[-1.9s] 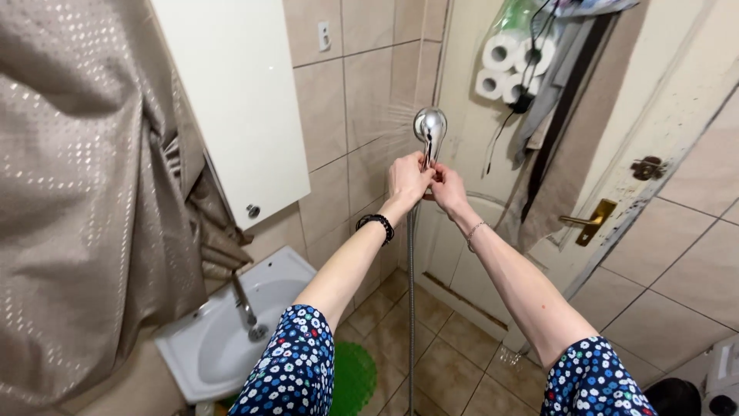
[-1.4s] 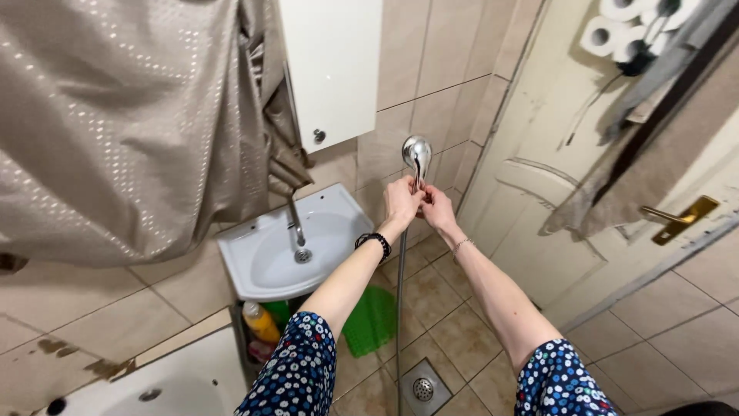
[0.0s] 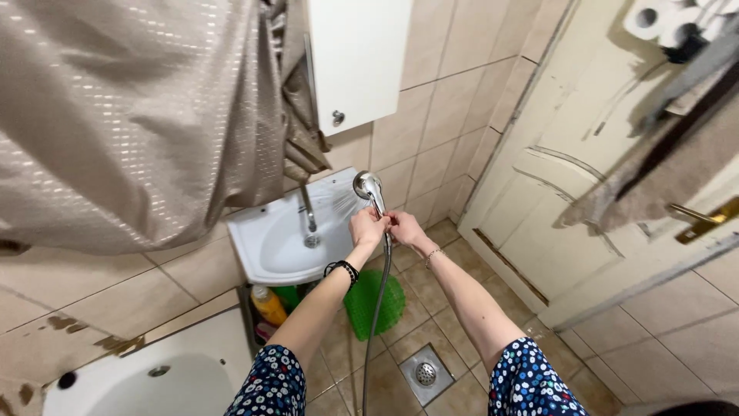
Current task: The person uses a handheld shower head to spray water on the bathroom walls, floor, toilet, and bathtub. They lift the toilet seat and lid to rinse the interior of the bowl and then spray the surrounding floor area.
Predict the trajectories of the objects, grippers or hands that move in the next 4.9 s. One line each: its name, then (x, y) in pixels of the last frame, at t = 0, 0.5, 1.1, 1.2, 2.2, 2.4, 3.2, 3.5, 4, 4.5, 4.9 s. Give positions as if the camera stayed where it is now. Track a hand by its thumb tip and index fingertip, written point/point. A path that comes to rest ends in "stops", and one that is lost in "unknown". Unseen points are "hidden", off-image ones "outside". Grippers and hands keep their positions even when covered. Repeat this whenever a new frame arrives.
chrome handheld shower head with hose: (372, 193) (481, 197) (625, 263) (640, 284) outside outside outside outside outside outside outside
left hand: (388, 219)/(380, 217) (495, 224)/(485, 221) (622, 294)/(613, 292) (634, 317)/(624, 314) outside outside outside outside outside outside outside
right hand: (383, 231)/(379, 225) (483, 231)/(485, 225) (608, 293)/(607, 295) (617, 312)/(616, 315) outside outside outside outside outside outside outside

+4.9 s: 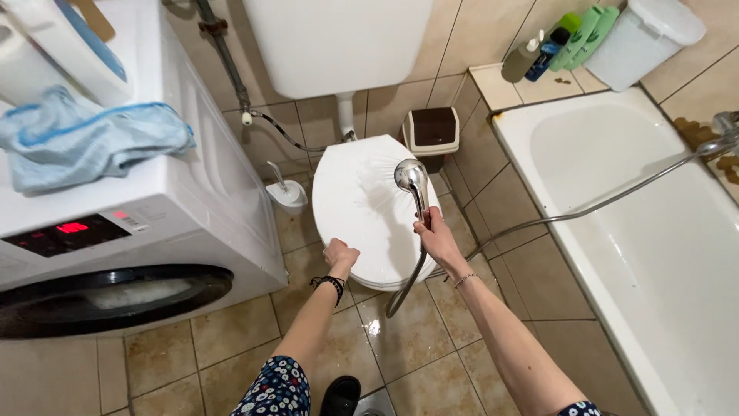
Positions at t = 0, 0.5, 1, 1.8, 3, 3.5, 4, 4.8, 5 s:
chrome handheld shower head with hose: (415, 185) (412, 202) (447, 189) (501, 86) (383, 65) (366, 70) (375, 107) (371, 112) (365, 142)
white toilet lid: (372, 209) (372, 213) (371, 214) (354, 82) (333, 60) stops
left hand: (355, 254)/(346, 248) (347, 277)/(347, 274) (348, 259)/(343, 271) (292, 101)/(298, 105) (349, 97)/(356, 93) (378, 92)/(375, 102) (386, 131)/(380, 135) (383, 138)/(377, 143) (376, 165)/(370, 169)
right hand: (417, 224)/(419, 219) (419, 241)/(422, 235) (452, 234)/(452, 227) (499, 140)/(502, 143) (384, 113)/(394, 108) (371, 134)/(380, 124) (377, 167)/(386, 159) (371, 172)/(381, 163) (368, 196)/(375, 186)

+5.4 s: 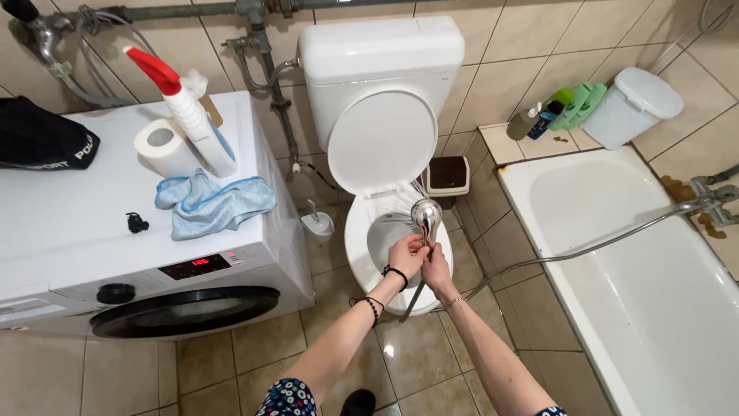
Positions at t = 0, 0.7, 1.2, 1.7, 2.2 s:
chrome handheld shower head with hose: (427, 221) (439, 236) (453, 256) (447, 230) (487, 177)
white toilet seat ring: (398, 248) (398, 248) (396, 248) (395, 244) (398, 198)
left hand: (427, 248)/(422, 236) (392, 289)/(395, 279) (401, 295)/(408, 279) (400, 299)/(403, 280) (402, 223)/(393, 208)
right hand: (422, 254)/(426, 251) (433, 266)/(438, 264) (450, 285)/(455, 283) (448, 260)/(452, 256) (473, 213)/(482, 211)

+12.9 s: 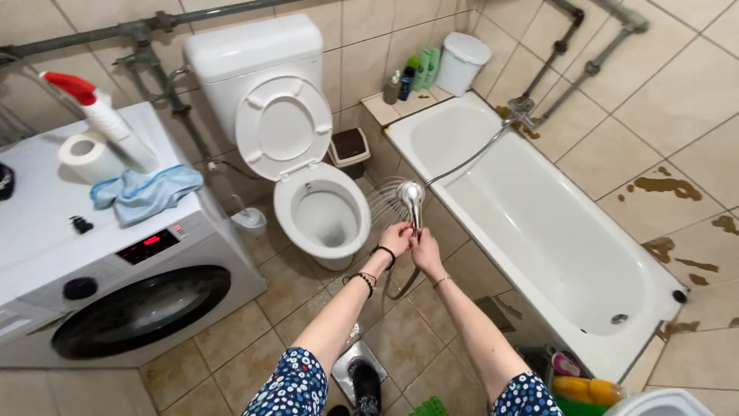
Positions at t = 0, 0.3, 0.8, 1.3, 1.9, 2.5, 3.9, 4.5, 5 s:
chrome handheld shower head with hose: (412, 201) (447, 182) (458, 158) (464, 146) (450, 155) (434, 147) (458, 144) (487, 161) (510, 175)
left hand: (416, 229)/(414, 225) (443, 210)/(444, 205) (459, 187)/(459, 182) (469, 174)/(467, 169) (462, 184)/(461, 180) (448, 172)/(449, 172) (457, 169)/(460, 166) (478, 188)/(482, 182) (495, 205)/(502, 198)
right hand: (411, 235)/(417, 234) (441, 217)/(447, 217) (455, 194)/(461, 194) (464, 179)/(468, 181) (459, 187)/(463, 186) (448, 175)/(454, 172) (457, 167)/(462, 166) (480, 182)/(483, 185) (500, 200)/(503, 205)

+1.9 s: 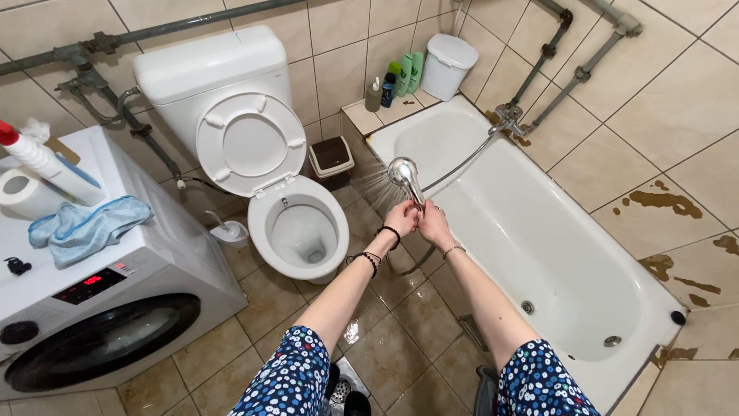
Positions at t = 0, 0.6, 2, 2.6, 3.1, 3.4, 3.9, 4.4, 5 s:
chrome handheld shower head with hose: (406, 179) (394, 168) (422, 163) (452, 181) (474, 199) (493, 221) (502, 263) (519, 315) (466, 295)
left hand: (419, 211)/(420, 206) (410, 194)/(412, 193) (420, 191)/(424, 187) (443, 210)/(448, 203) (458, 232)/(467, 223) (471, 253)/(482, 244) (471, 294)/(487, 286) (476, 339)/(497, 334) (437, 336)/(453, 322)
right hand: (416, 214)/(421, 212) (407, 199)/(415, 195) (421, 188)/(427, 186) (444, 205)/(448, 208) (463, 226)/(467, 231) (479, 249)/(483, 255) (480, 291)/(485, 298) (487, 340)/(491, 347) (447, 331)/(448, 334)

